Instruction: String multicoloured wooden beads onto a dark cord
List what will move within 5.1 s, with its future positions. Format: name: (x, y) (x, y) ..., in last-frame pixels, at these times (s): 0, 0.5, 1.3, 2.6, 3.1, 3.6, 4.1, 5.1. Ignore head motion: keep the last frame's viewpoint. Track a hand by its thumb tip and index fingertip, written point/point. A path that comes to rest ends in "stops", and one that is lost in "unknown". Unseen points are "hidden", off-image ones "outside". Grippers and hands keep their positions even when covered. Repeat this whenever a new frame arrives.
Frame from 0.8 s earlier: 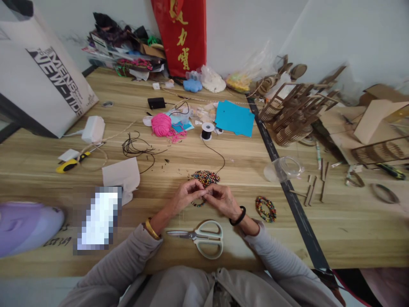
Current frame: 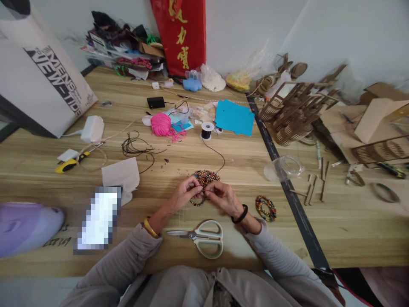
left hand: (205, 188)/(198, 190) (205, 190)/(198, 190) (206, 193)/(200, 194) (202, 189)/(200, 192) (206, 194)/(205, 184) (203, 193)/(207, 193) stops

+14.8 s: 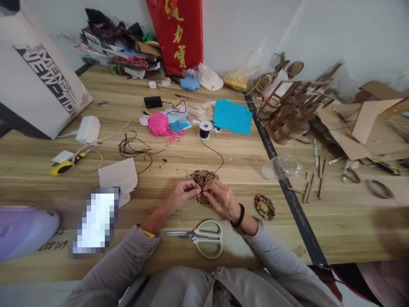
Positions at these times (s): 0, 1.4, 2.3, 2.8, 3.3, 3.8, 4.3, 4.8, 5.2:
right hand: (204, 193)/(202, 194) (205, 191)/(204, 193) (204, 192)/(204, 192) (204, 190)/(203, 191) (205, 190)/(206, 193) (206, 188)/(209, 191) (204, 191)/(207, 195) (203, 194)/(206, 200) (204, 193)/(209, 199)

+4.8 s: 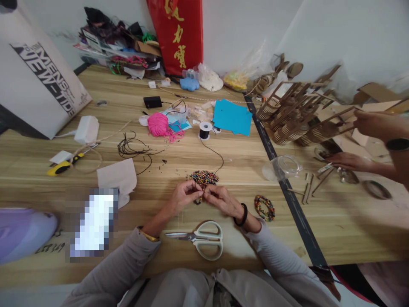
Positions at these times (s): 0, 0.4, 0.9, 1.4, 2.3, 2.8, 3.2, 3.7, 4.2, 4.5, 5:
left hand: (205, 194)/(200, 193) (204, 194)/(202, 194) (204, 195)/(201, 195) (203, 196)/(201, 196) (202, 194)/(200, 194) (202, 193)/(202, 194) (203, 190)/(200, 195) (201, 186)/(199, 193) (200, 186)/(198, 193) (201, 186)/(198, 191) (201, 190)/(200, 187)

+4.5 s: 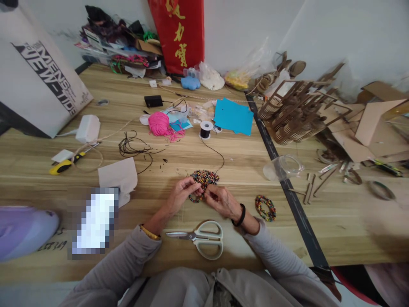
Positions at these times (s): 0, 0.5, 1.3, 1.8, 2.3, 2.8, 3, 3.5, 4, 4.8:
left hand: (202, 185)/(199, 191) (202, 189)/(201, 186) (204, 194)/(203, 190) (203, 192)/(203, 191) (203, 191)/(202, 192) (206, 195)/(201, 194) (206, 196)/(200, 195) (206, 195)/(201, 196) (206, 195)/(201, 195) (204, 190)/(203, 193)
right hand: (206, 196)/(208, 202) (208, 193)/(206, 195) (207, 190)/(207, 192) (207, 189)/(207, 192) (205, 192)/(208, 197) (207, 194)/(209, 200) (207, 194)/(209, 201) (207, 194)/(208, 199) (208, 194)/(204, 196) (207, 192)/(207, 196)

